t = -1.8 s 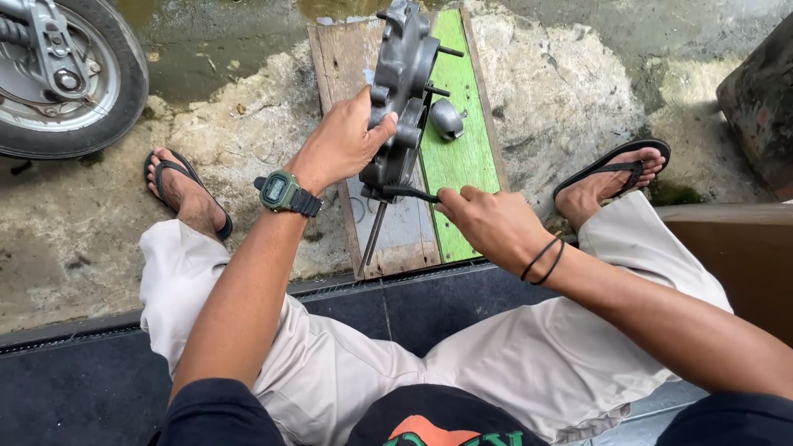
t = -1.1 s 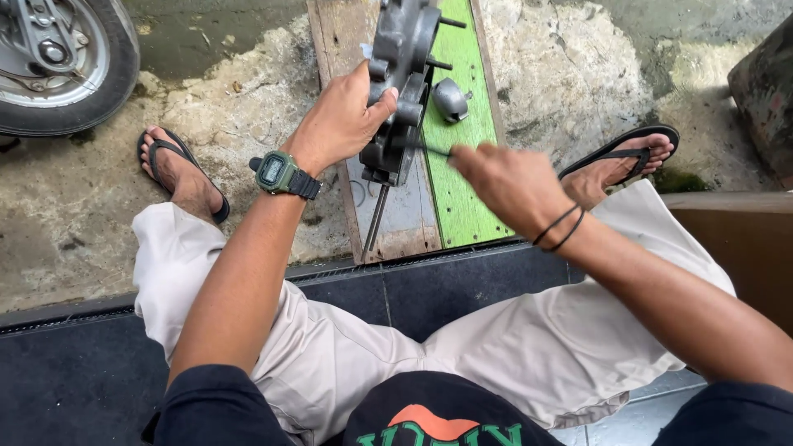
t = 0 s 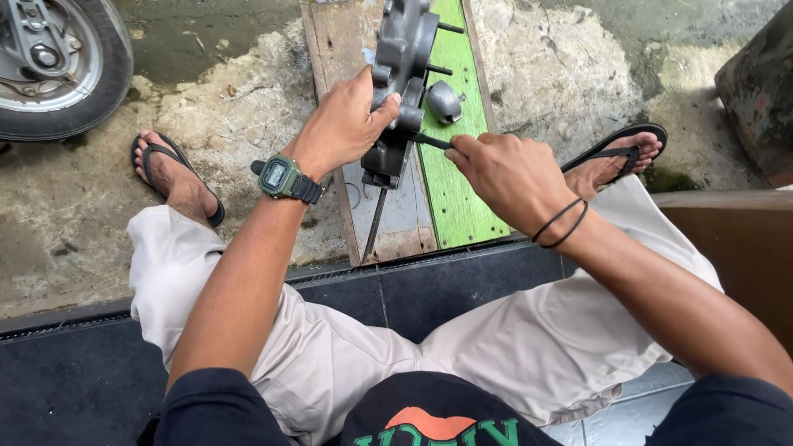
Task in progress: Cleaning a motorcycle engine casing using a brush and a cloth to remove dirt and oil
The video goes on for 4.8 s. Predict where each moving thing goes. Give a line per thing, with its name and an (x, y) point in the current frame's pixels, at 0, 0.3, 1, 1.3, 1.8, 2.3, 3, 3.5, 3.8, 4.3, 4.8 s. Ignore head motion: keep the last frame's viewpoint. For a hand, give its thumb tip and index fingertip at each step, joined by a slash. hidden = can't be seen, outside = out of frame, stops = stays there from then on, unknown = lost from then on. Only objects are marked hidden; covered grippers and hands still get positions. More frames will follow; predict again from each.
small black brush: (436, 142) (430, 149) (424, 180) (425, 180) (439, 142) (429, 160) (439, 143) (426, 161) (439, 139) (432, 153) (426, 173)
right hand: (448, 153)/(472, 160) (450, 162)/(468, 170) (438, 193)/(456, 190) (437, 194)/(458, 191) (452, 156)/(473, 159) (445, 175)/(462, 173) (451, 155)/(475, 165) (442, 175)/(460, 177) (453, 154)/(475, 153) (445, 169)/(466, 170) (435, 180)/(460, 190)

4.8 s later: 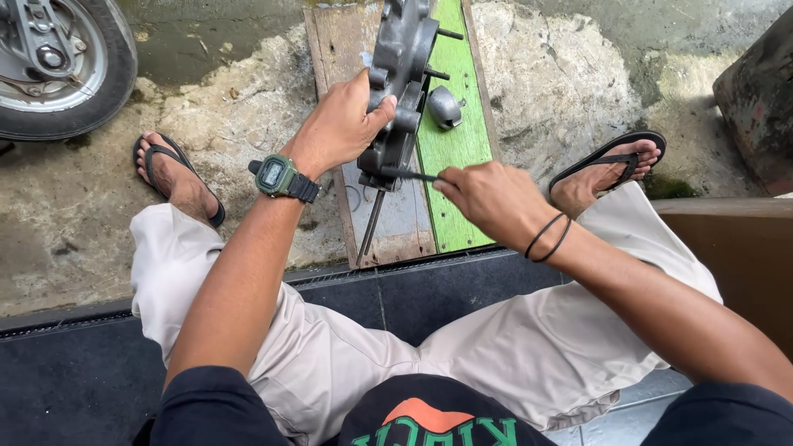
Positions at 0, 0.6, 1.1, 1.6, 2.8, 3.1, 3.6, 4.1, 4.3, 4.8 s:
gray metal engine casing: (396, 90) (393, 89) (391, 87) (399, 89) (397, 95) (383, 92) (368, 99) (391, 137) (391, 135) (384, 136)
small black brush: (425, 177) (442, 135) (446, 130) (460, 117) (433, 127) (427, 118) (438, 125) (435, 170) (431, 165) (418, 178)
left hand: (395, 98)/(383, 107) (395, 93)/(375, 109) (390, 90)/(372, 105) (401, 95)/(377, 108) (389, 98)/(378, 80) (376, 91)/(359, 97) (348, 96)/(345, 101) (375, 102)/(362, 124) (386, 96)/(376, 67) (374, 109)/(357, 102)
right hand: (434, 184)/(459, 194) (453, 146)/(472, 144) (451, 143)/(460, 137) (460, 119)/(460, 108) (446, 134)/(458, 141) (438, 128)/(443, 120) (455, 137)/(452, 122) (446, 178)/(451, 177) (443, 177)/(447, 174) (429, 181)/(438, 180)

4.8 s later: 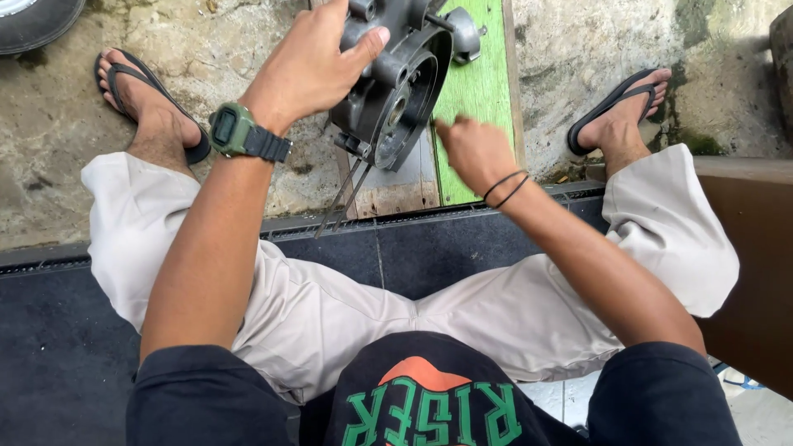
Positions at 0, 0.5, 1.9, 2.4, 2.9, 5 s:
small black brush: (429, 121) (434, 127) (438, 104) (435, 108) (414, 133) (426, 113)
right hand: (441, 126)/(450, 125) (444, 130)/(456, 135) (457, 120)/(451, 107) (463, 131)/(447, 114) (447, 149)/(426, 124) (442, 113)/(439, 113)

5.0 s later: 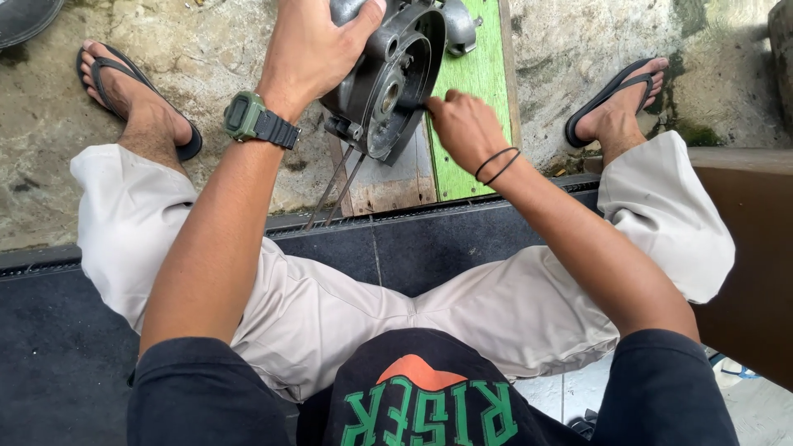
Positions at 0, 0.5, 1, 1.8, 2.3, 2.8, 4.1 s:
small black brush: (421, 107) (412, 119) (415, 112) (415, 124) (420, 86) (415, 86) (409, 114)
right hand: (438, 106)/(434, 106) (419, 117)/(432, 118) (421, 108)/(436, 109) (415, 120)/(426, 118) (420, 93)/(439, 95) (424, 97)/(434, 97) (413, 111)/(427, 113)

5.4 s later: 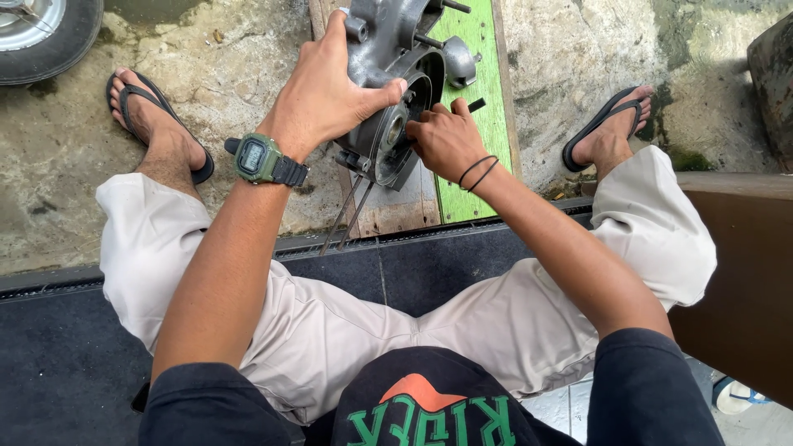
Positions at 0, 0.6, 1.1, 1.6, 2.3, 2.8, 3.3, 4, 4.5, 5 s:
gray metal engine casing: (389, 82) (389, 82) (390, 83) (390, 80) (389, 84) (390, 83) (391, 88) (412, 103) (447, 119) (452, 123)
small black brush: (436, 126) (451, 111) (453, 101) (456, 95) (437, 149) (436, 145) (457, 139) (475, 164) (442, 176) (449, 169)
left hand: (402, 86)/(345, 14) (405, 89)/(349, 20) (406, 89)/(346, 14) (403, 89)/(346, 17) (405, 88)/(344, 9) (406, 88)/(342, 10) (408, 101)/(358, 12) (427, 98)/(372, 26) (471, 131)/(441, 70) (476, 133)/(448, 66)
right hand: (406, 146)/(418, 145) (412, 129)/(428, 124) (412, 126)/(426, 118) (417, 120)/(428, 110) (407, 149)/(427, 148) (407, 150)/(424, 146) (460, 145)/(463, 139) (473, 171)/(473, 161) (451, 178)/(454, 177) (458, 168)/(467, 168)

